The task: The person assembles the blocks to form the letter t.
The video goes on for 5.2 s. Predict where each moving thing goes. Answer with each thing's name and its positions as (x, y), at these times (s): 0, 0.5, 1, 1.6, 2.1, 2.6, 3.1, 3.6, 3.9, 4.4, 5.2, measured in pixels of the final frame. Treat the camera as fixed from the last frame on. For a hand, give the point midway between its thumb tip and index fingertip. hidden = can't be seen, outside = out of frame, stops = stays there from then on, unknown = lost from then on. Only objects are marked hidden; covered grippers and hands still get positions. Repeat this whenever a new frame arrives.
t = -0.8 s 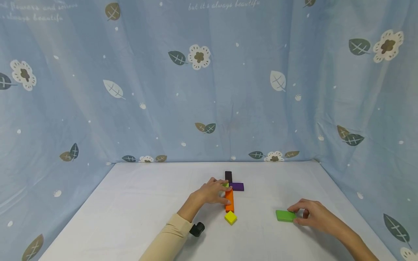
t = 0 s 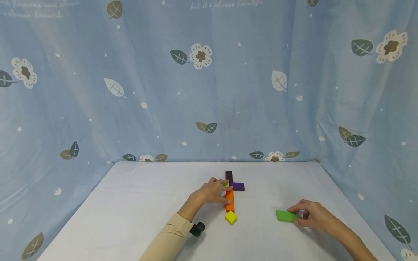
green rectangular block: (286, 215) (287, 216) (287, 216) (287, 215) (285, 214) (283, 215) (279, 215) (274, 215) (271, 216) (266, 216) (261, 216)

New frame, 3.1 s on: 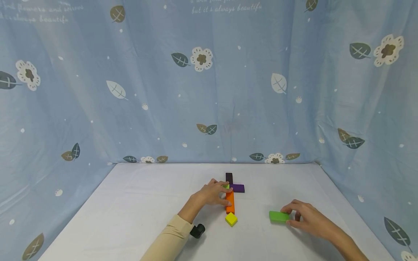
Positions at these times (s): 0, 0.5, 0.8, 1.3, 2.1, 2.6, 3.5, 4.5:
green rectangular block: (279, 216) (274, 216) (271, 217) (266, 217) (261, 218) (257, 218) (247, 218) (246, 219)

